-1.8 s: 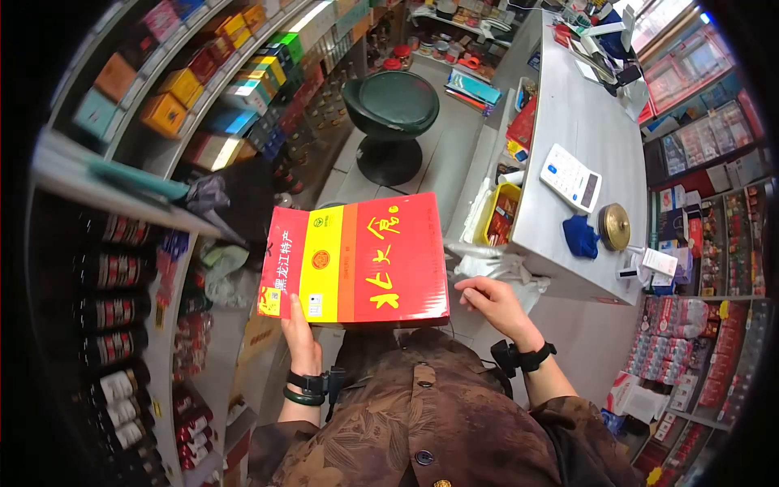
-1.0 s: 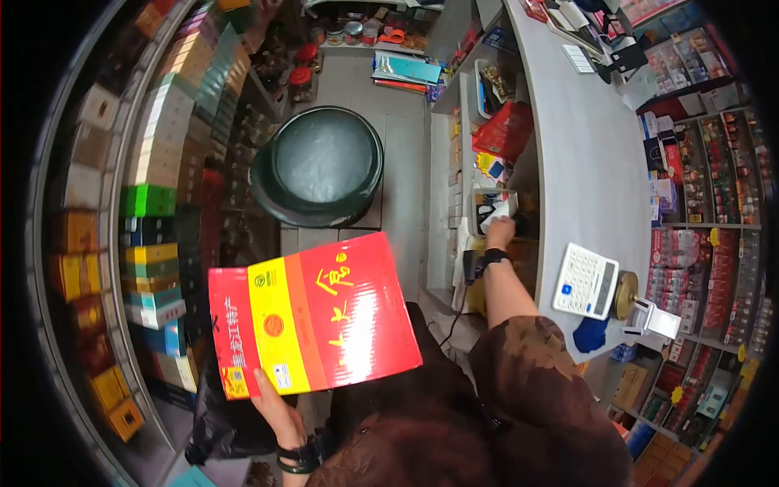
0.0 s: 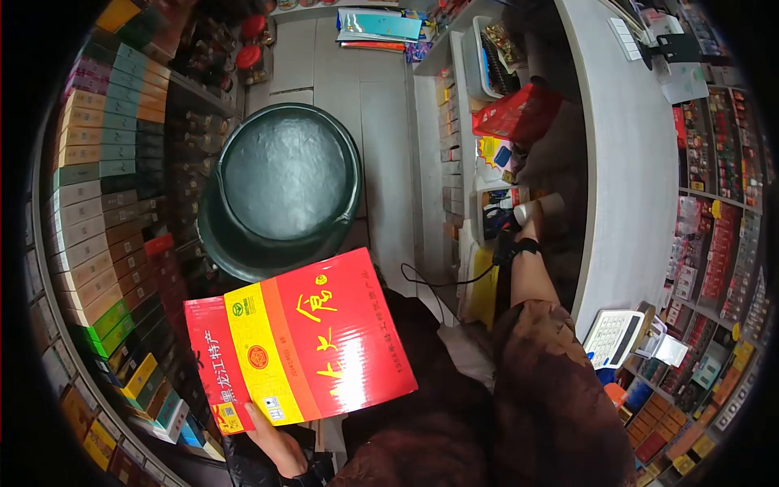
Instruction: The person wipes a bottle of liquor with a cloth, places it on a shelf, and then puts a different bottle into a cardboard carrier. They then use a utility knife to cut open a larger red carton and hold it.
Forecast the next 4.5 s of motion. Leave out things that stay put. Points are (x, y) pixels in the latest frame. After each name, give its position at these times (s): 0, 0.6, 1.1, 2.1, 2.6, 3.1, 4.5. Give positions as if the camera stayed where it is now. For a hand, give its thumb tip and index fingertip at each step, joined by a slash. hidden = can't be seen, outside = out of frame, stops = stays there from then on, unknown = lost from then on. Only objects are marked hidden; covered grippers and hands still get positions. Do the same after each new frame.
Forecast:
red and yellow liquor carton: (301, 342) (300, 343) (298, 343) (295, 348) (291, 347) (282, 363) outside
white paper cup: (538, 208) (517, 198) (517, 198) (517, 198) (517, 198) (517, 198) hidden
left hand: (247, 405)/(240, 394) (248, 404)/(241, 393) (242, 401)/(235, 390) (238, 398)/(234, 388) (240, 398)/(237, 386) (239, 420)/(234, 405) outside
right hand: (534, 194)/(520, 194) (521, 206)/(514, 203) (497, 227)/(502, 225) (497, 217)/(500, 218) (502, 214)/(509, 212) (504, 220)/(515, 213) outside/(560, 473)

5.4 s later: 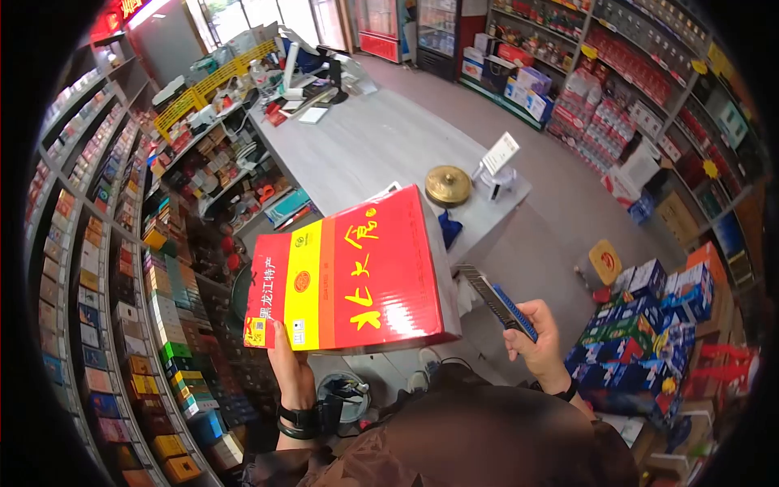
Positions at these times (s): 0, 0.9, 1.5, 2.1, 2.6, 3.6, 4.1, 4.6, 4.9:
red and yellow liquor carton: (347, 278) (383, 283) (386, 284) (382, 284) (354, 294) (354, 294) (353, 293) (353, 300) (357, 298)
blue utility knife: (499, 304) (516, 346) (525, 335) (541, 342) (537, 265) (501, 235) (494, 230) (489, 251) (510, 232)
left hand: (276, 322)/(281, 312) (323, 341)/(330, 330) (331, 349)/(342, 340) (324, 345)/(330, 337) (289, 303)/(292, 292) (292, 295)/(292, 286) (292, 296)/(290, 288) (299, 301)/(296, 294) (303, 317)/(299, 308)
right hand: (503, 331)/(510, 312) (513, 362)/(527, 345) (522, 349)/(535, 330) (544, 357)/(548, 336) (546, 279)/(537, 264) (513, 241)/(497, 232) (508, 235)/(492, 225) (507, 246)/(494, 240) (524, 241)/(512, 236)

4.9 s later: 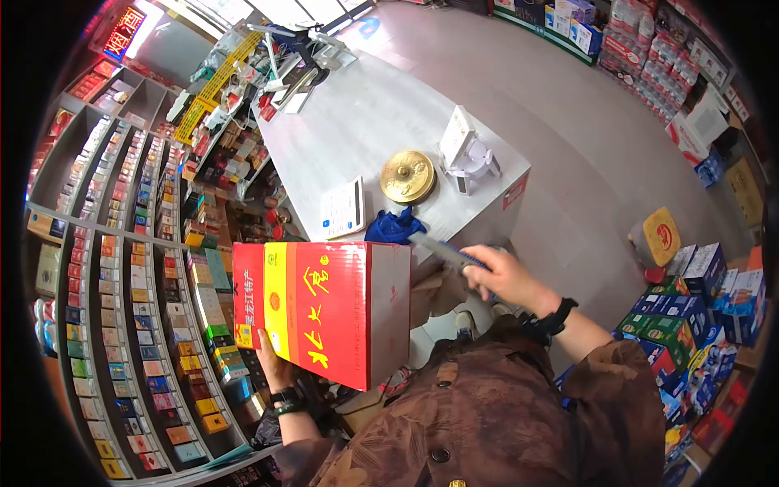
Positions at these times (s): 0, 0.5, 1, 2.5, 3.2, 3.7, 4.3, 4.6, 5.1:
red and yellow liquor carton: (314, 307) (322, 312) (338, 325) (346, 337) (329, 398) (302, 374) (288, 377) (297, 395) (379, 419)
blue utility knife: (453, 254) (434, 261) (444, 273) (488, 335) (476, 345) (362, 254) (375, 256) stops
left hand: (259, 330)/(264, 318) (268, 348)/(270, 333) (290, 379)/(296, 366) (311, 406)/(318, 394) (329, 467)/(328, 455) (296, 429)/(299, 419) (293, 424)/(296, 413) (307, 446)/(307, 434) (396, 474)/(393, 465)
right hand: (468, 270)/(460, 257) (443, 279)/(438, 264) (447, 290)/(443, 276) (514, 348)/(503, 332) (480, 355)/(463, 341) (373, 267)/(354, 255) (301, 356)/(314, 313) (313, 363)/(318, 322) (397, 349)/(380, 332)

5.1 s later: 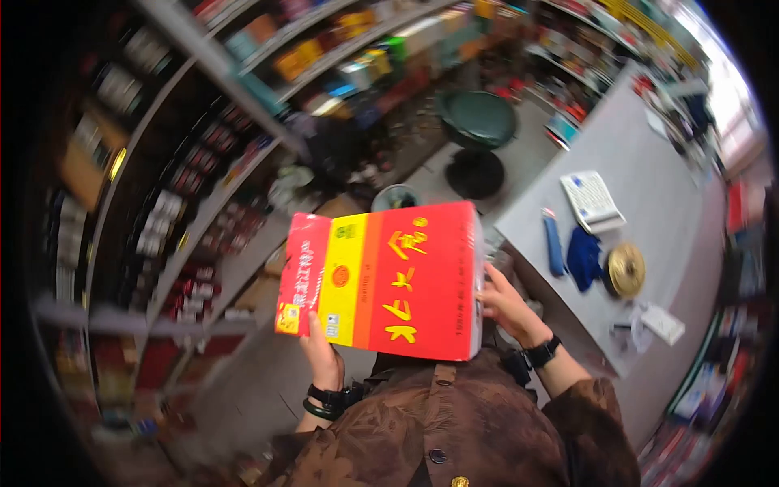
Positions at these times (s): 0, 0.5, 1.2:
red and yellow liquor carton: (382, 280) (324, 324) (232, 381)
left hand: (313, 311)/(320, 301) (285, 375)/(286, 365) (242, 420)/(242, 413)
right hand: (477, 293)/(481, 261) (414, 300)/(402, 288) (254, 333)/(246, 328)

